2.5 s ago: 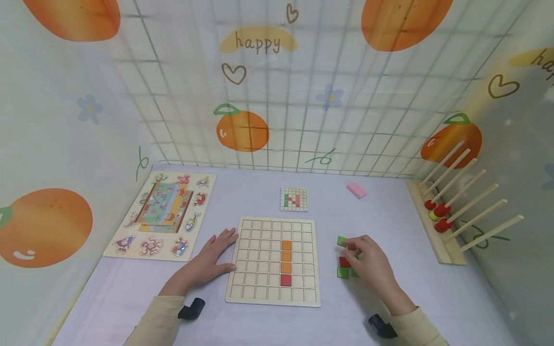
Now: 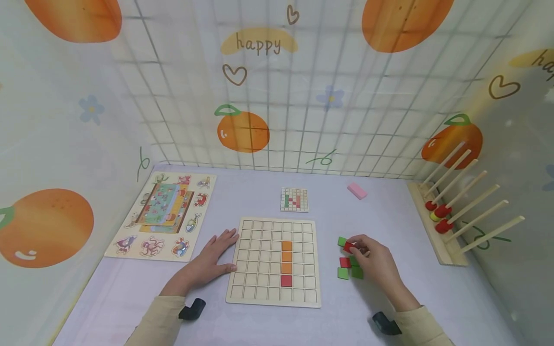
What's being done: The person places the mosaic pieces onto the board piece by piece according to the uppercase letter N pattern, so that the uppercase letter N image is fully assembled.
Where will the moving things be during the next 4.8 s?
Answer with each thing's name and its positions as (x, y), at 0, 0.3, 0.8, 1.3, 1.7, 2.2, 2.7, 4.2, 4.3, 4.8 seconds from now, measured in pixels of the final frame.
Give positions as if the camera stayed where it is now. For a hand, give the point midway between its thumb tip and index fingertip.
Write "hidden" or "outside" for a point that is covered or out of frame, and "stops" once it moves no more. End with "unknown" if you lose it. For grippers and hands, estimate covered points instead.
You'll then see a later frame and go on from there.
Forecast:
red square mosaic tile: (349, 246) (342, 249) (327, 255) (313, 258) (301, 260) (285, 263) (275, 266) stops
right hand: (347, 246) (340, 248) (325, 255) (310, 258) (299, 260) (283, 262) (273, 267) (276, 267) (279, 267) (296, 264)

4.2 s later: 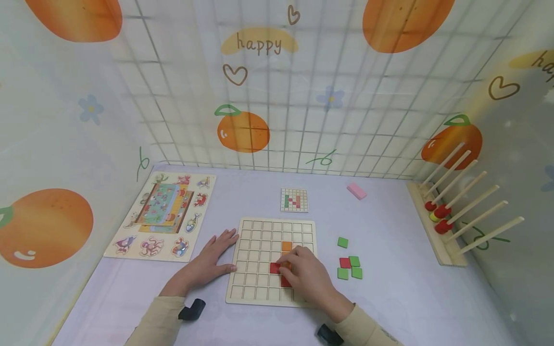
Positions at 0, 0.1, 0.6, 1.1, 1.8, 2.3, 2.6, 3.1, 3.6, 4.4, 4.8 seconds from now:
red square mosaic tile: (345, 262) (345, 262) (345, 262) (344, 262) (344, 262) (344, 258) (343, 257) (343, 257) (343, 255) (342, 252) (338, 252)
right hand: (276, 267) (279, 267) (296, 264) (319, 259) (341, 261) (338, 258) (339, 256) (339, 257) (339, 254) stops

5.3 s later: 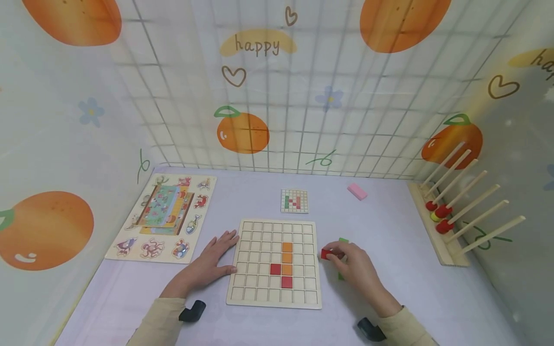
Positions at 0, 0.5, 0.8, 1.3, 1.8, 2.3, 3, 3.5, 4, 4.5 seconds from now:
red square mosaic tile: (326, 254) (305, 254) (291, 253) (272, 254) (267, 257) stops
right hand: (323, 254) (303, 254) (289, 253) (269, 254) (264, 256) (262, 257) (264, 257) (278, 257) (302, 255) (329, 249)

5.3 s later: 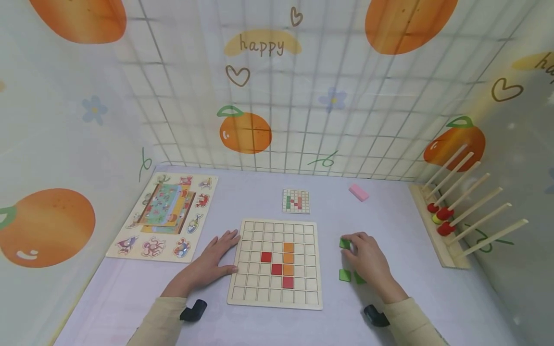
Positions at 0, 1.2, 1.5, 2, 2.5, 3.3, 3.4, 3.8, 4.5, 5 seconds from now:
green square mosaic tile: (345, 244) (342, 246) (341, 247) (337, 248) (332, 248) (312, 245) (307, 244) (290, 243) (263, 245) (256, 246)
right hand: (341, 245) (342, 247) (341, 247) (337, 246) (331, 246) (310, 244) (304, 243) (288, 242) (261, 243) (253, 244)

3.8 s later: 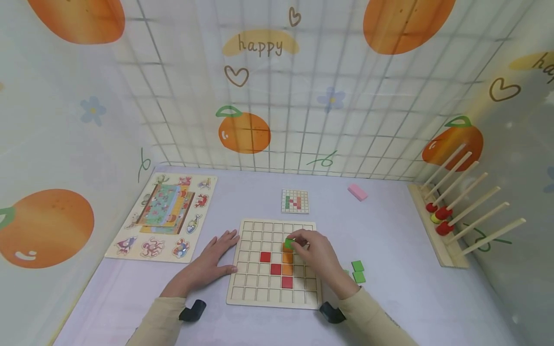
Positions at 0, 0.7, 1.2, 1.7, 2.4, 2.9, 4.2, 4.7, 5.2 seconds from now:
green square mosaic tile: (289, 243) (262, 245) (255, 246) stops
green square mosaic tile: (344, 275) (344, 275) (344, 275) (344, 275) (344, 275) (344, 275) (343, 272) (340, 270) (335, 266)
right hand: (288, 242) (260, 243) (253, 244) (253, 244) (260, 244) (276, 248) (337, 271) (337, 269) (333, 266)

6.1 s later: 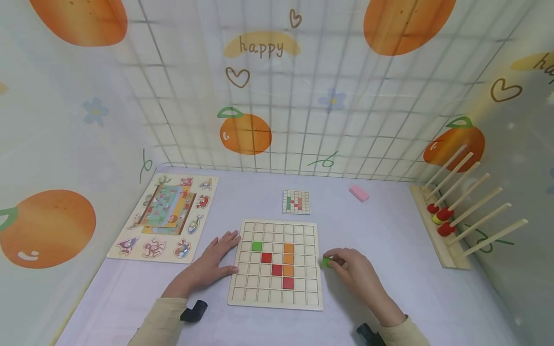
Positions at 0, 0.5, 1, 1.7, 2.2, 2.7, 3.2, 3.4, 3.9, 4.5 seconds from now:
green square mosaic tile: (326, 262) (306, 257) (284, 256) (259, 257) stops
right hand: (324, 260) (303, 256) (283, 255) (257, 254) (251, 255) (252, 255) (256, 255) (260, 254) (279, 254) (309, 257)

